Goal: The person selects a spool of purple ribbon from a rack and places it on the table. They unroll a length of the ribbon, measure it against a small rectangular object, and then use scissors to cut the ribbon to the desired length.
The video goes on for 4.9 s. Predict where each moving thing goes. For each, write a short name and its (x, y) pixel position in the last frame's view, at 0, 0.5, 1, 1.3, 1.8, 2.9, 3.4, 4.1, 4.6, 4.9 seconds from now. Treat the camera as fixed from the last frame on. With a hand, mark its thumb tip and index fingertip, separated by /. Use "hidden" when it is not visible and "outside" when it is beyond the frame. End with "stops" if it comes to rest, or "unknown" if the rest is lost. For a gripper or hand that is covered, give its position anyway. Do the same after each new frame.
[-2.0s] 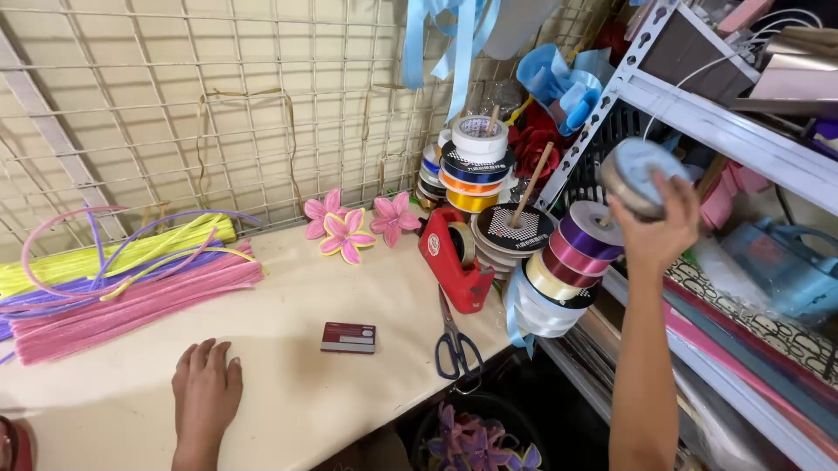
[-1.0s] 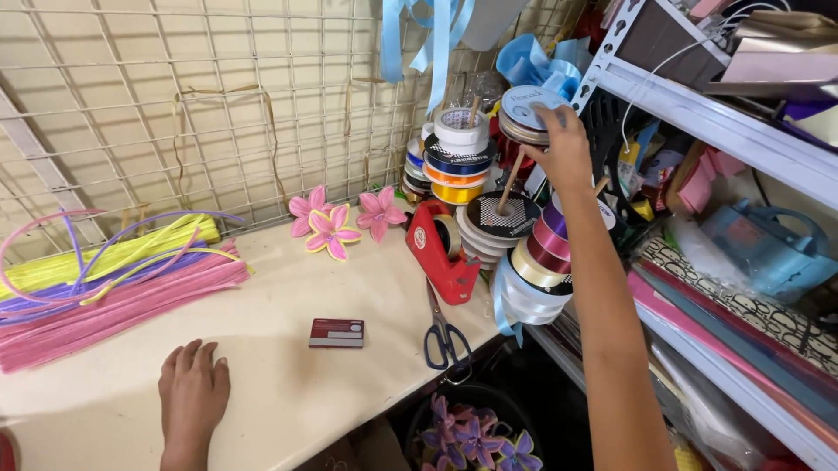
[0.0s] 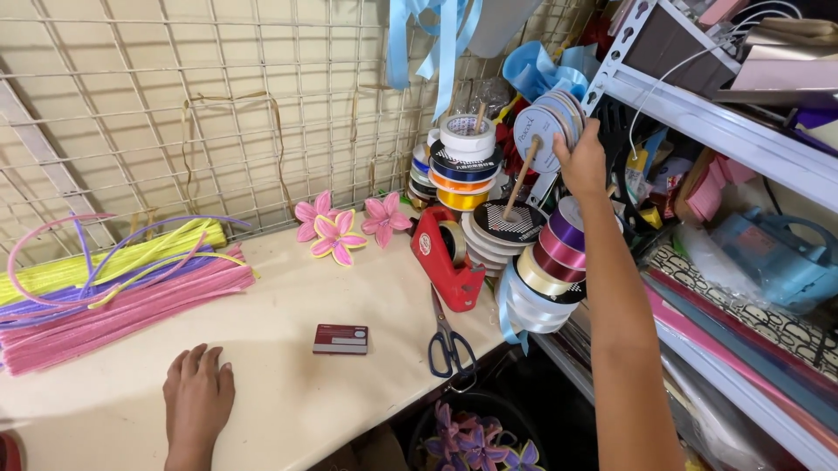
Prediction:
stack of thin light blue ribbon spools: (549, 130) (543, 123) (530, 127) (525, 134) (523, 133) (525, 139) (543, 130) (528, 144) (528, 142) (537, 143)
right hand: (556, 132)/(578, 124) (545, 141)/(565, 123) (530, 154)/(545, 129) (536, 166)/(530, 117) (520, 151)/(525, 109) (536, 146)/(532, 119) (547, 136)/(556, 129) (520, 172)/(533, 133) (553, 162)/(536, 133) (556, 169)/(546, 138)

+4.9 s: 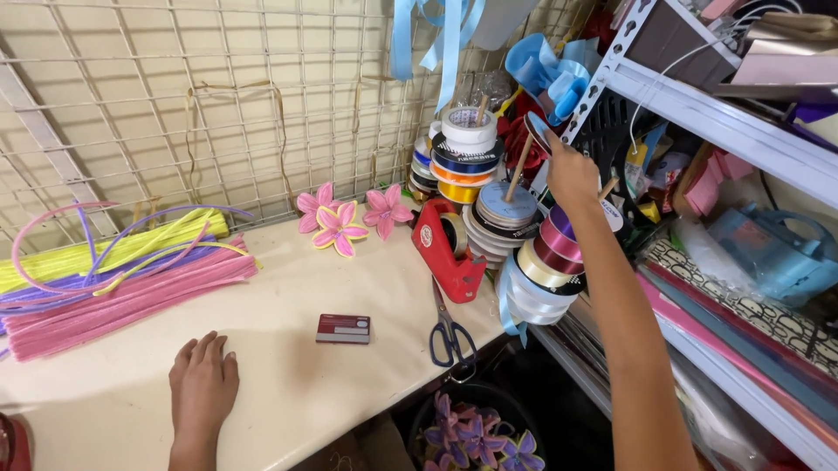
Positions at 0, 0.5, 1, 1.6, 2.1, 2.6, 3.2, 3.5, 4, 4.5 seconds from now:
stack of thin light blue ribbon spools: (538, 133) (531, 123) (529, 124) (507, 195) stops
purple ribbon spool: (566, 220) (566, 220) (566, 220) (566, 220) (578, 211) (643, 155) (269, 395) (257, 418) (242, 417) (242, 431)
left hand: (228, 353)/(222, 339) (227, 352)/(221, 337) (227, 353)/(221, 338) (227, 354)/(220, 339) (226, 354)/(219, 338) (227, 352)/(220, 338) (323, 438)/(239, 343) (311, 448)/(228, 390) (264, 441)/(228, 390) (249, 438)/(233, 402)
right hand: (556, 160)/(547, 129) (549, 132)/(542, 115) (552, 135)/(540, 117) (495, 207)/(500, 188) (550, 223)/(611, 192) (623, 157)/(665, 128) (300, 455)/(289, 330) (273, 469)/(252, 356) (256, 457)/(251, 363) (266, 458)/(243, 390)

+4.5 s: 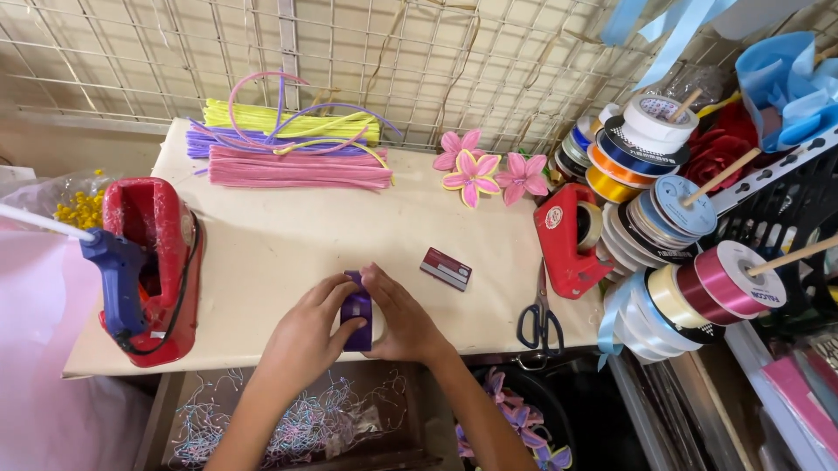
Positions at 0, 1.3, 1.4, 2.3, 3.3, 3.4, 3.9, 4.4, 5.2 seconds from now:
purple ribbon spool: (356, 311) (348, 315) (347, 313) (343, 315) (344, 314) (345, 315) (349, 314) (348, 310) (350, 296)
left hand: (361, 320)/(356, 285) (349, 343)/(349, 284) (349, 345)/(346, 288) (343, 346)/(339, 295) (340, 325)/(335, 301) (333, 308)/(342, 286) (341, 295)/(342, 292) (331, 300)/(334, 301) (334, 261)/(334, 260)
right hand: (357, 344)/(366, 279) (350, 350)/(358, 282) (350, 352)/(358, 283) (348, 354)/(352, 285) (350, 354)/(354, 287) (349, 355)/(354, 288) (347, 352)/(345, 283) (344, 352)/(341, 282) (344, 296)/(341, 265)

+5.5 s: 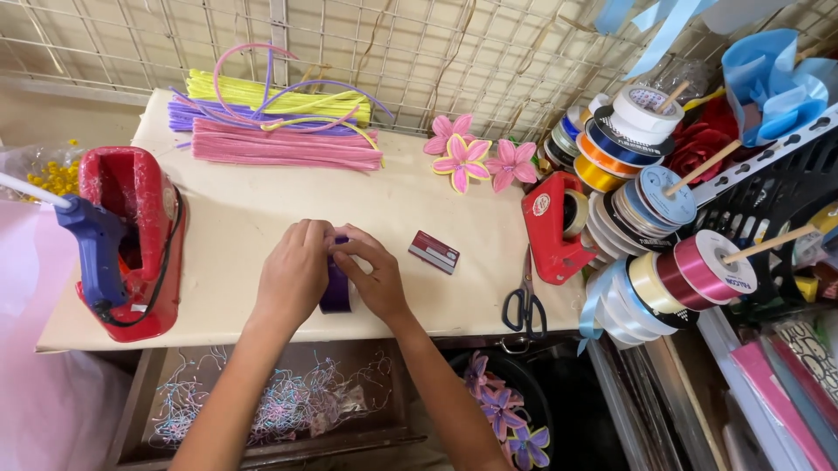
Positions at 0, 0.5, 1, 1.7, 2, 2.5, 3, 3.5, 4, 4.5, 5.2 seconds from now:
purple ribbon spool: (335, 276) (339, 274) (345, 266) (348, 268) (348, 265) (348, 264) (345, 265) (343, 266) (343, 266) (347, 268) (333, 273)
left hand: (324, 241)/(324, 238) (323, 245)/(328, 243) (330, 224)/(332, 223) (345, 226)/(342, 227) (337, 230)/(339, 231) (289, 246)/(296, 246) (54, 377)/(29, 390) (82, 330)/(19, 350) (86, 362)/(19, 363) (378, 304)/(334, 263) (320, 299)/(314, 259)
right hand: (333, 254)/(327, 250) (336, 245)/(328, 243) (354, 238)/(365, 223) (353, 242)/(354, 250) (350, 237)/(350, 248) (350, 234)/(350, 243) (350, 235)/(349, 245) (351, 237)/(350, 249) (351, 240)/(347, 246) (351, 239)/(352, 251) (387, 250)/(386, 255)

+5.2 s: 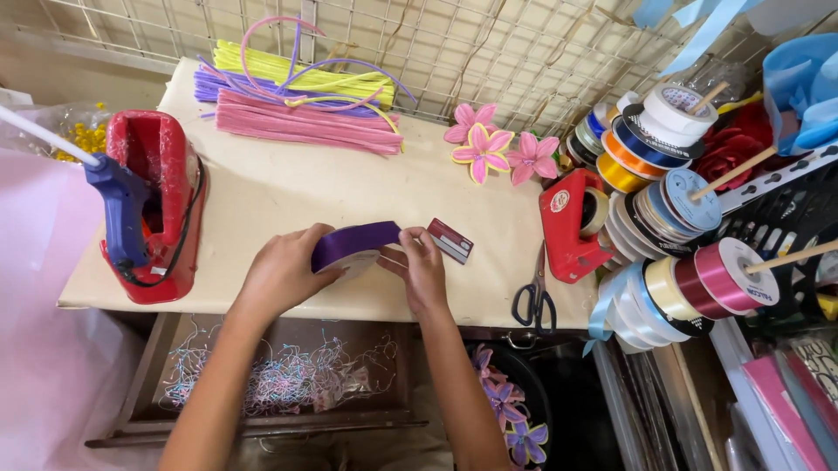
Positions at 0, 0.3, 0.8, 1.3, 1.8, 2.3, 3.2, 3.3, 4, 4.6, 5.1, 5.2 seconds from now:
purple ribbon spool: (348, 251) (345, 247) (339, 254) (350, 219) (347, 220) (440, 180) (478, 186) stops
dark red plastic card: (450, 241) (450, 241) (450, 241) (450, 241) (450, 241) (450, 241) (451, 295) (435, 308) (407, 318) (406, 313) (404, 313) (399, 312)
left hand: (335, 277)/(331, 237) (325, 270)/(348, 241) (322, 301)/(342, 259) (348, 274)/(317, 258) (261, 316)/(257, 308) (201, 350)/(198, 345) (361, 384)/(349, 345) (364, 371)/(357, 344) (402, 314)/(420, 322) (414, 321)/(425, 324) (413, 319)/(424, 320) (405, 317)/(417, 318)
right hand: (403, 233)/(402, 238) (429, 240)/(427, 247) (422, 281)/(430, 285) (348, 311)/(346, 297) (341, 218)/(355, 220) (440, 169)/(435, 173) (450, 298)/(456, 278) (434, 316)/(439, 293) (407, 319)/(416, 311) (405, 314)/(416, 311) (404, 317)/(421, 307) (405, 313)/(446, 286)

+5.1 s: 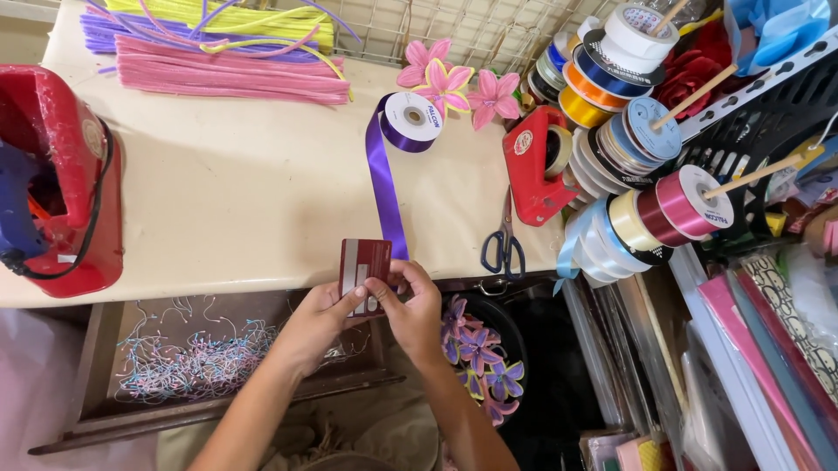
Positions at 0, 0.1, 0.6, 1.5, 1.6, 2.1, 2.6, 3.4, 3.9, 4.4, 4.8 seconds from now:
dark red plastic card: (364, 276) (358, 275) (361, 278) (369, 317) (368, 318) (368, 312) (389, 330) (383, 320) (382, 324) stops
left hand: (373, 282)/(387, 281) (365, 281)/(379, 279) (370, 283)/(386, 288) (378, 258)/(390, 283) (385, 297)/(392, 305) (368, 292)/(379, 298) (396, 301)/(399, 311) (391, 281)/(402, 293) (393, 295)/(406, 289) (390, 295)/(405, 284) (396, 297)/(408, 282)
right hand: (364, 280)/(382, 268) (364, 276)/(404, 243) (374, 309)/(362, 305) (378, 296)/(379, 291) (378, 291)/(381, 284) (378, 351)/(372, 317) (407, 344)/(388, 330) (388, 326)/(394, 333) (385, 332)/(392, 338) (406, 309)/(400, 318) (410, 331)/(393, 323)

